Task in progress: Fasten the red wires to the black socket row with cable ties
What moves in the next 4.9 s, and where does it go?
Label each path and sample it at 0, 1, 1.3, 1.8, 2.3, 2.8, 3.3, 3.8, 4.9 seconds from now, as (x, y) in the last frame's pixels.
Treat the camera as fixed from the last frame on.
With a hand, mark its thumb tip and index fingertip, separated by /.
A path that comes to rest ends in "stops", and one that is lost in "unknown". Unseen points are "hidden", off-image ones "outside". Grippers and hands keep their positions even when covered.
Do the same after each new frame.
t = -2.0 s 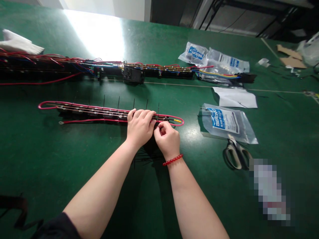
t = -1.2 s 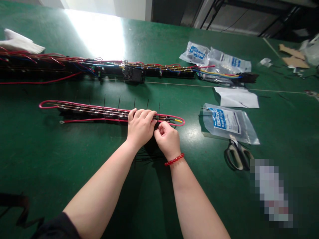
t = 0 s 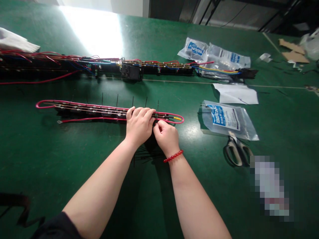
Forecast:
black socket row with red wires: (114, 113) (127, 113) (127, 113) (128, 113) (128, 113) (128, 113) (128, 113) (127, 113) (124, 114)
right hand: (156, 124)/(157, 132) (172, 118)/(170, 128) (169, 120)/(169, 120) (163, 120)/(163, 115) (163, 120)/(161, 117) (160, 119)/(160, 119) (162, 119)/(161, 119) stops

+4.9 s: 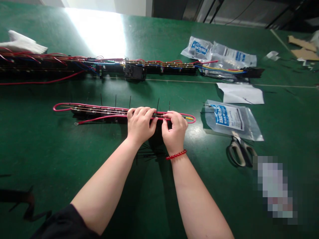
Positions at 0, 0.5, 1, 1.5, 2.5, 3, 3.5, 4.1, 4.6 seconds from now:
right hand: (166, 119)/(163, 117) (167, 120)/(163, 117) (166, 121)/(169, 110) (172, 123)/(173, 113) (170, 124)/(170, 118) (164, 119)/(168, 112) (169, 119)/(170, 113) (164, 120)/(167, 111) (162, 120)/(168, 111)

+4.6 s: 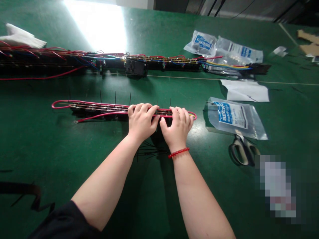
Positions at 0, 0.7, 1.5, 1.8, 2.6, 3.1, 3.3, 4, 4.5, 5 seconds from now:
left hand: (158, 114)/(159, 108) (148, 108)/(142, 103) (150, 109)/(148, 105) (151, 109)/(147, 106) (159, 115)/(159, 109) (159, 115)/(160, 109) (159, 114)/(159, 109) (135, 115)/(132, 103) (134, 114)/(132, 106) (128, 114)/(118, 102)

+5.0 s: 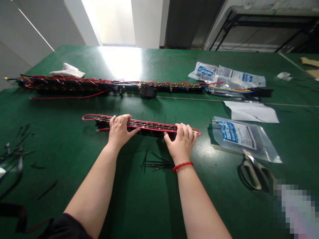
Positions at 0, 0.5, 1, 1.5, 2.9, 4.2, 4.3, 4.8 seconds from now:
left hand: (138, 128)/(131, 117) (127, 122)/(118, 112) (122, 119)/(115, 112) (115, 116)/(106, 110) (162, 168)/(159, 149) (161, 129)/(160, 123) stops

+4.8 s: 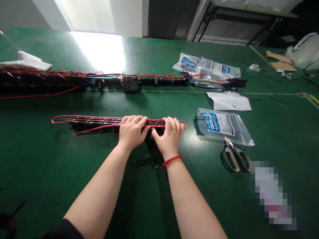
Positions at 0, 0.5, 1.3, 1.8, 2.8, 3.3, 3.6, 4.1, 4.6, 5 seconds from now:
black cable tie: hidden hidden hidden (146, 157) (150, 156) (168, 116) (156, 117) (155, 120) stops
right hand: (154, 128)/(163, 119) (157, 125)/(162, 120) (167, 126)/(165, 122) (151, 160)/(147, 161) (154, 158)/(151, 158) (170, 124)/(168, 120) (161, 123)/(158, 120) (158, 122)/(155, 119) (156, 122)/(156, 117) (157, 121)/(159, 116)

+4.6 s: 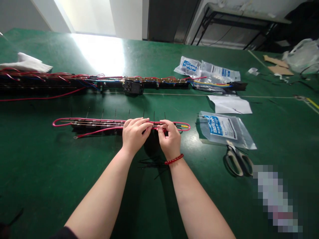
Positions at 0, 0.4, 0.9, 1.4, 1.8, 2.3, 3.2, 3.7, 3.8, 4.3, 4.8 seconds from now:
black socket row with red wires: (125, 125) (125, 125) (125, 125) (125, 125) (126, 125) (126, 126) (132, 126) stops
black cable tie: (157, 125) (157, 125) (159, 124) (160, 124) (169, 119) (170, 120) (166, 124) (166, 126) (165, 126) (164, 127) (161, 128)
left hand: (150, 125)/(152, 126) (150, 124)/(151, 126) (150, 124)/(151, 126) (150, 125)/(151, 127) (152, 126)/(152, 121) (151, 128)/(152, 123) (154, 134)/(156, 129) (154, 134)/(156, 129) (154, 134)/(156, 129) (153, 134)/(156, 129) (151, 134)/(158, 137)
right hand: (159, 126)/(159, 121) (160, 125)/(162, 120) (164, 125)/(163, 120) (164, 124)/(162, 122) (174, 121)/(173, 119) (174, 120)/(174, 119) (173, 121)/(172, 120) (174, 119)/(174, 118) (174, 119)/(173, 118) (168, 122)/(167, 120) (164, 125)/(161, 125)

